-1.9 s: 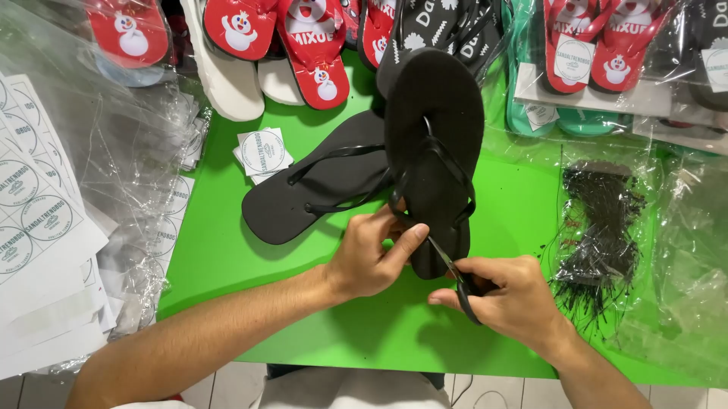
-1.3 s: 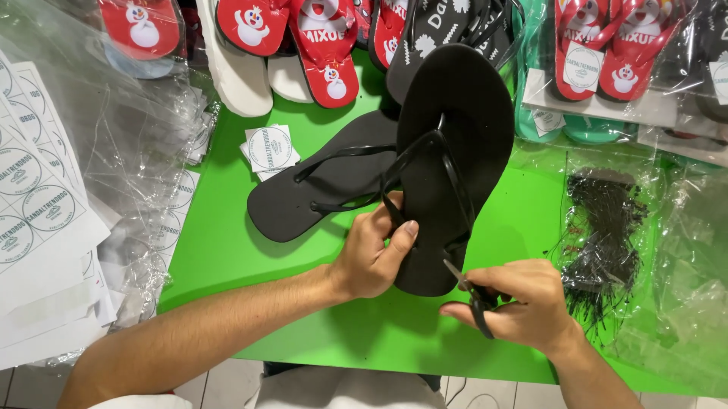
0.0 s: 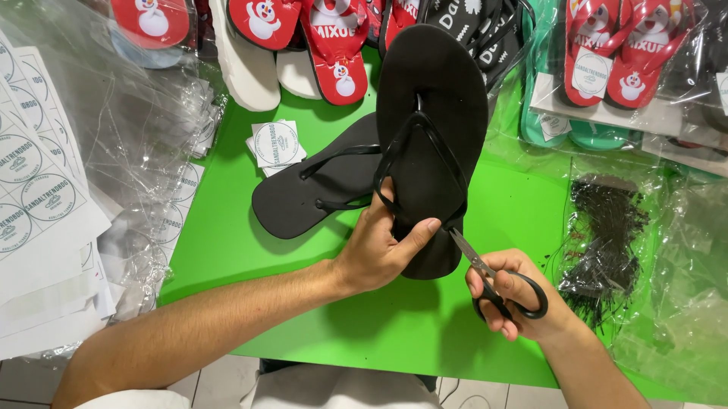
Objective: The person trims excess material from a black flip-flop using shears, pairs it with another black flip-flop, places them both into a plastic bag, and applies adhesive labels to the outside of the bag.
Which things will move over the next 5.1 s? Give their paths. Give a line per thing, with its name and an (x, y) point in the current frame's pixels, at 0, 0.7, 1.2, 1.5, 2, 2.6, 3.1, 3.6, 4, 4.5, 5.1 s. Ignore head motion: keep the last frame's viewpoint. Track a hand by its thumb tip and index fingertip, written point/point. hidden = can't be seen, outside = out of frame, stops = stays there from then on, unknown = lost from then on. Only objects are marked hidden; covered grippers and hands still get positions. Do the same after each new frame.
plain black flip-flop: (430, 157) (440, 160) (441, 158) (441, 157) (447, 156) (432, 152) (437, 147) (432, 147) (434, 147) (447, 163) (465, 201)
left hand: (432, 221)/(421, 183) (429, 228)/(423, 195) (429, 222)/(428, 190) (426, 219)/(423, 199) (428, 221)/(428, 204) (434, 222)/(416, 200) (434, 217)/(426, 191) (438, 220)/(416, 219) (437, 222)/(428, 193) (438, 233)/(406, 223) (437, 243)/(436, 222)
right hand: (497, 278)/(472, 297) (488, 281)/(469, 297) (482, 288)/(471, 298) (485, 294)/(472, 302) (498, 292)/(481, 307) (500, 291)/(478, 301) (510, 284)/(482, 302) (503, 293)/(478, 297) (482, 289)/(466, 292) (479, 287)/(462, 290) (474, 284)/(459, 291)

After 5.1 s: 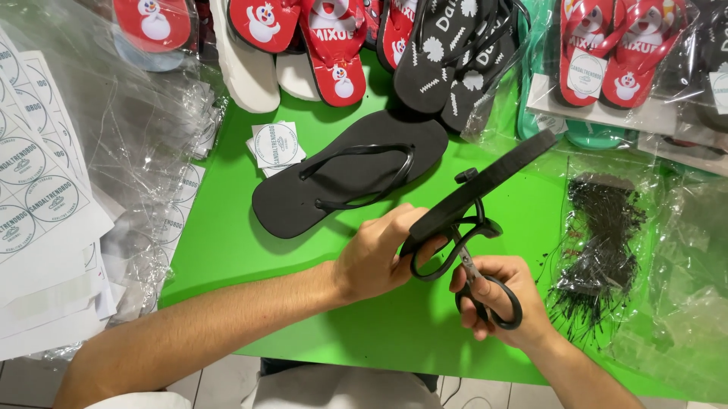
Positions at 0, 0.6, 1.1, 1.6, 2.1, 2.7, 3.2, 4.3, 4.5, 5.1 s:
plain black flip-flop: (461, 200) (454, 179) (431, 151) (436, 154) (453, 182) (451, 176) (497, 250) (438, 150) (442, 160) (430, 154)
black-handled scissors: (474, 278) (475, 278) (477, 284) (488, 281) (479, 280) (478, 279) (500, 314) (473, 291) (475, 287) (500, 253)
left hand: (433, 242)/(432, 221) (431, 242)/(420, 218) (430, 221)/(412, 208) (430, 226)/(418, 209) (429, 247)/(412, 219) (430, 238)/(406, 225) (412, 239)/(437, 230) (427, 220)/(415, 203) (428, 228)/(410, 225) (442, 238)/(409, 205)
right hand: (471, 282)/(456, 290) (456, 294)/(459, 293) (463, 306)/(463, 298) (495, 293)/(471, 296) (475, 295)/(462, 295) (467, 298)/(462, 297) (474, 295)/(468, 298) (441, 309)/(461, 282) (451, 309)/(459, 297) (496, 272)/(475, 261)

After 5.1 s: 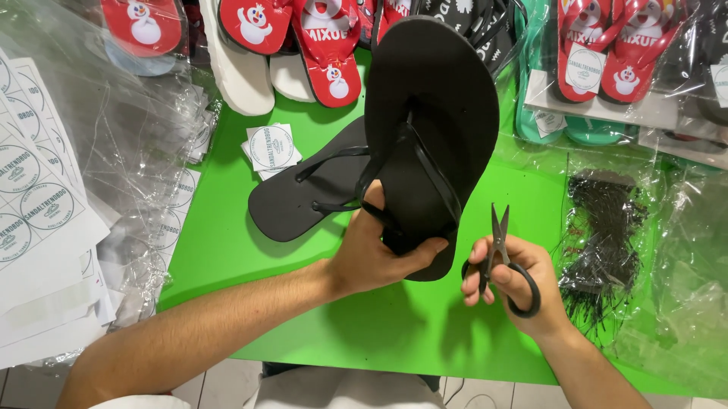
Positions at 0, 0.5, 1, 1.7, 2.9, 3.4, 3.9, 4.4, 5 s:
plain black flip-flop: (425, 153) (469, 194) (463, 190) (454, 175) (378, 151) (396, 161) (389, 156) (402, 162) (401, 177)
black-handled scissors: (498, 252) (518, 255) (518, 264) (505, 253) (480, 245) (482, 260) (485, 247) (491, 238) (477, 212)
left hand: (440, 238)/(406, 205) (444, 264)/(443, 231) (440, 248)/(440, 215) (439, 237)/(437, 203) (389, 216)/(390, 170) (390, 220)/(397, 181) (387, 222)/(390, 175) (394, 227)/(400, 179) (393, 238)/(399, 202)
right hand: (494, 272)/(474, 261) (474, 271)/(497, 247) (471, 288)/(495, 260) (463, 275)/(478, 247) (464, 261)/(486, 233) (463, 267)/(469, 226) (468, 264)/(490, 198) (474, 268)/(494, 264) (480, 245)/(487, 232)

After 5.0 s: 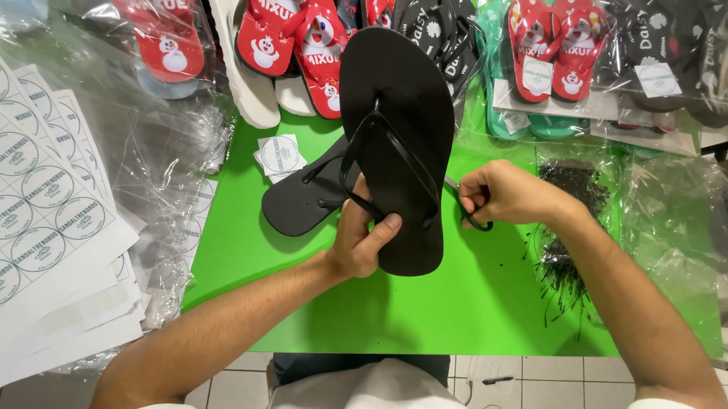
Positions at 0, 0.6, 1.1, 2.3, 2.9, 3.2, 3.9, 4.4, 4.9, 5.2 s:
plain black flip-flop: (400, 157) (340, 137) (343, 130) (334, 128) (321, 122) (320, 118) (324, 116) (308, 105) (328, 112) (334, 117)
black-handled scissors: (464, 199) (462, 164) stops
left hand: (398, 208)/(400, 178) (364, 199)/(355, 148) (366, 195)/(354, 143) (359, 190)/(348, 144) (351, 184)/(327, 130) (355, 181)/(329, 123) (353, 180)/(332, 126) (345, 177)/(324, 126) (361, 186)/(342, 139) (367, 192)/(347, 139)
right hand: (470, 228)/(474, 215) (357, 295)/(369, 219) (368, 282)/(403, 217) (440, 256)/(490, 227) (325, 311)/(348, 250) (443, 268)/(477, 230) (365, 272)/(390, 232) (337, 267)/(340, 232) (447, 291)/(475, 244) (389, 281)/(399, 233)

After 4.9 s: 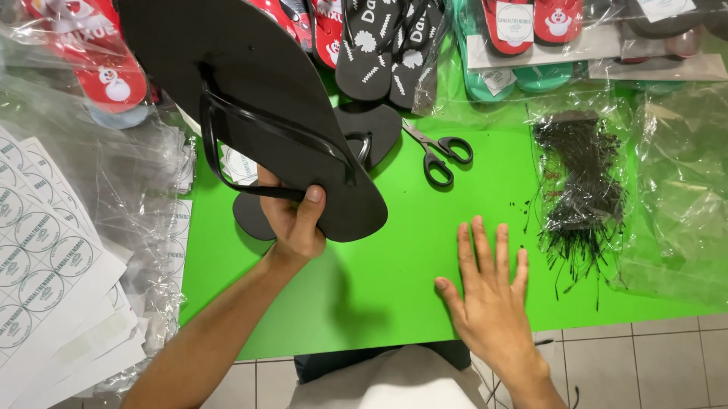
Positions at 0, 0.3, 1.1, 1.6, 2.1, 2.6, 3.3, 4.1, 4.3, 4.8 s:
plain black flip-flop: (264, 116) (267, 121) (356, 155) (429, 198) (425, 214) (427, 218) (426, 219) stops
left hand: (314, 188)/(288, 141) (320, 194)/(289, 141) (369, 212)/(359, 185) (402, 241)/(400, 224) (395, 239)/(372, 233) (398, 243)/(373, 255) (402, 247)/(376, 257) (416, 234)/(407, 224) (414, 229)/(389, 236) (394, 228)/(370, 227)
right hand: (438, 278)/(464, 224) (372, 276)/(376, 225) (438, 252)/(472, 203) (501, 255)/(516, 281) (629, 251)/(647, 245) (534, 228)/(543, 228) (528, 228)/(533, 233) (460, 258)/(472, 263) (458, 237)/(461, 234) (420, 223)/(428, 220)

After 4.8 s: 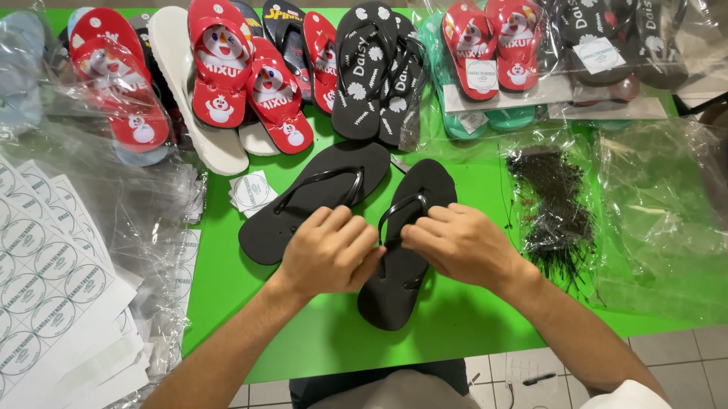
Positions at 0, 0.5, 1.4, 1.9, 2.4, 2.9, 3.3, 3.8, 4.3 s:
plain black flip-flop: (406, 244) (406, 244) (418, 230) (416, 229) (440, 233) stops
plain black flip-flop: (313, 199) (320, 196) (363, 223) (361, 226) (360, 232) (366, 235) stops
left hand: (383, 246)/(362, 246) (351, 222)/(333, 228) (387, 239)/(388, 216) (368, 240)/(376, 217) (378, 232)/(370, 194) (379, 230)/(382, 219) (385, 236)/(386, 223) (387, 232)/(387, 222) (389, 230)/(385, 232)
right hand: (406, 242)/(414, 239) (455, 218)/(450, 224) (436, 211)/(429, 204) (429, 232)/(423, 218) (452, 225)/(436, 219) (434, 218)/(432, 223) (427, 219)/(432, 222) (432, 226)/(442, 229) (419, 221)/(422, 224)

